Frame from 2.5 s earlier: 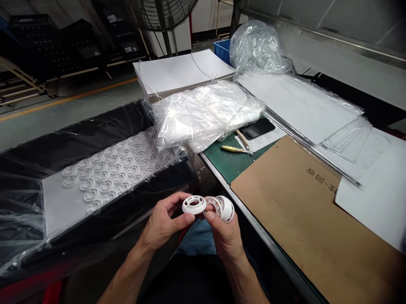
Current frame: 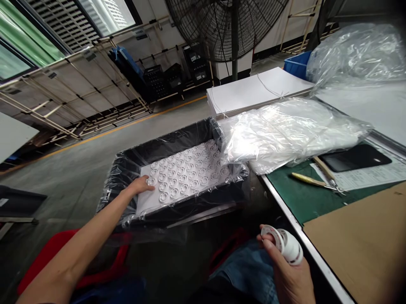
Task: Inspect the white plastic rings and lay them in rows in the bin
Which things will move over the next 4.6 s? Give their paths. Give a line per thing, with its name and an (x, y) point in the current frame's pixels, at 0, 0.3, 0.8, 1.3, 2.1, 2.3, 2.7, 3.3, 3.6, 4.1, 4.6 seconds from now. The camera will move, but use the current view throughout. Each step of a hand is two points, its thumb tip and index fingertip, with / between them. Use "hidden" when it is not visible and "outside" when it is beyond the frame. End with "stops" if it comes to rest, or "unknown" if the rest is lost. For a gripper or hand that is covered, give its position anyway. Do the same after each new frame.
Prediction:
white plastic ring: (150, 181) (151, 180) (158, 179) stops
white plastic ring: (271, 238) (267, 237) (263, 232) (266, 227) (269, 230) (269, 231) (268, 232) (272, 237) (268, 233) (269, 241) (259, 239)
white plastic ring: (284, 243) (279, 241) (272, 236) (293, 238) (284, 239) (287, 241) (290, 241) (287, 237) (290, 241) (292, 245) (290, 246)
white plastic ring: (291, 247) (285, 246) (278, 240) (300, 245) (292, 245) (294, 247) (298, 247) (294, 243) (299, 248) (300, 252) (298, 252)
white plastic ring: (297, 253) (292, 251) (284, 246) (306, 251) (299, 253) (302, 254) (306, 255) (301, 249) (307, 255) (309, 259) (306, 259)
left hand: (156, 180)/(150, 181) (156, 180)/(152, 179) (220, 220)/(224, 200) (255, 236)/(259, 213) (264, 239)/(259, 223) (263, 237)/(259, 226) (261, 241)/(256, 228) (253, 236)/(265, 229) (253, 235)/(257, 221) (262, 251)/(261, 230) (251, 248)/(248, 229)
right hand: (264, 240)/(265, 235) (260, 239)/(262, 233) (251, 235)/(251, 228) (275, 230)/(265, 223) (276, 237)/(263, 235) (276, 239)/(266, 239) (278, 240)/(268, 239) (274, 234)/(267, 233) (275, 240)/(270, 242) (274, 245)/(269, 245) (274, 244)/(268, 246)

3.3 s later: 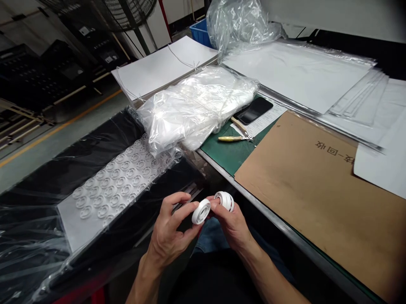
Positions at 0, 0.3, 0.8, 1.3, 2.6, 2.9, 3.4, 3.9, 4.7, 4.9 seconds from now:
white plastic ring: (201, 211) (196, 209) (199, 216) (190, 220) (82, 231) (88, 225) stops
white plastic ring: (220, 200) (221, 203) (221, 205) (222, 206) (221, 208) (212, 208) (206, 216) (205, 206) (200, 213) (196, 210)
white plastic ring: (225, 202) (227, 205) (227, 207) (227, 207) (227, 208) (217, 209) (217, 217) (226, 205) (218, 206) (218, 207)
white plastic ring: (230, 203) (233, 206) (233, 209) (233, 210) (232, 210) (221, 209) (224, 218) (231, 207) (223, 207) (223, 208)
left hand: (196, 216)/(197, 206) (196, 215)/(191, 202) (203, 224)/(196, 208) (192, 230)/(185, 214) (95, 231)/(86, 238) (75, 216)/(69, 220) (207, 228)/(209, 204) (198, 212)/(203, 201) (203, 223)/(200, 202) (203, 223)/(197, 203)
right hand: (209, 204)/(206, 206) (208, 210)/(207, 214) (206, 216)/(205, 217) (209, 214)/(208, 217) (212, 212)/(213, 213) (211, 209)/(199, 211) (204, 234)/(193, 229) (208, 207)/(204, 203) (206, 209)/(201, 212) (207, 210)/(202, 216)

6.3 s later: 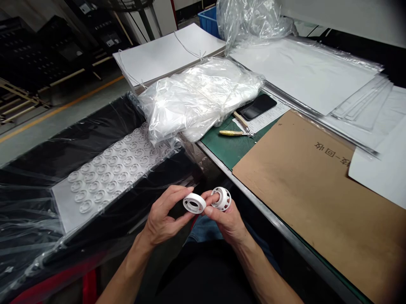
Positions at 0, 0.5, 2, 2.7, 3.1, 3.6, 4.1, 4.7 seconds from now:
white plastic ring: (194, 203) (185, 205) hidden (86, 220) stops
white plastic ring: (219, 198) (218, 201) (213, 204) (203, 212) (196, 208) (198, 212) (196, 211) (197, 207)
white plastic ring: (226, 201) (224, 202) (216, 203) (209, 211) (222, 201) (213, 206) (213, 206) (213, 201)
left hand: (193, 208)/(194, 192) (191, 220)/(185, 201) (66, 216)/(56, 222) (201, 224)/(205, 201) (192, 213)/(196, 198) (195, 221)/(196, 201) (196, 223)/(194, 201) (191, 216)/(195, 198)
right hand: (203, 211)/(204, 209) (204, 209)/(201, 210) (210, 203)/(197, 209) (202, 218)/(183, 225) (201, 214)/(200, 207) (197, 210)/(189, 213) (199, 209)/(190, 220) (190, 228)/(192, 195)

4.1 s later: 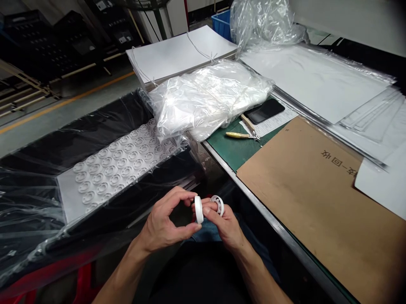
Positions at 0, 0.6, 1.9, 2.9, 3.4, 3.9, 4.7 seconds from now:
white plastic ring: (199, 209) (200, 206) (194, 207) (72, 223) (88, 234) (78, 229) hidden
white plastic ring: (217, 206) (217, 201) (226, 204) hidden hidden (194, 202) (184, 216)
left hand: (199, 221)/(199, 199) (194, 214)/(199, 196) (194, 216)/(194, 196) (66, 232)/(70, 219) (82, 241)/(83, 237) (58, 220)/(62, 221) (176, 227)/(186, 203)
right hand: (203, 208)/(193, 218) (193, 225)/(196, 193) (203, 216)/(204, 215) unknown

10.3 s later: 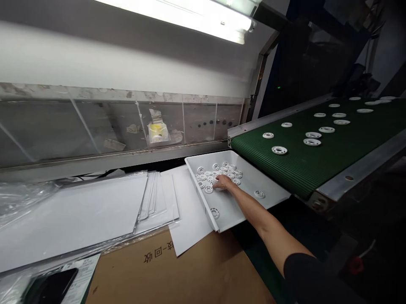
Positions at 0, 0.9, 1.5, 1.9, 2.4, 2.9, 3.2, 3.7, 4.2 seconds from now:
stack of white plastic rings: (214, 181) (208, 181) (201, 181) (199, 229) outside outside outside outside outside
right hand: (215, 184)/(216, 180) (205, 186)/(207, 182) (198, 184)/(201, 180) (181, 248)/(189, 227) unknown

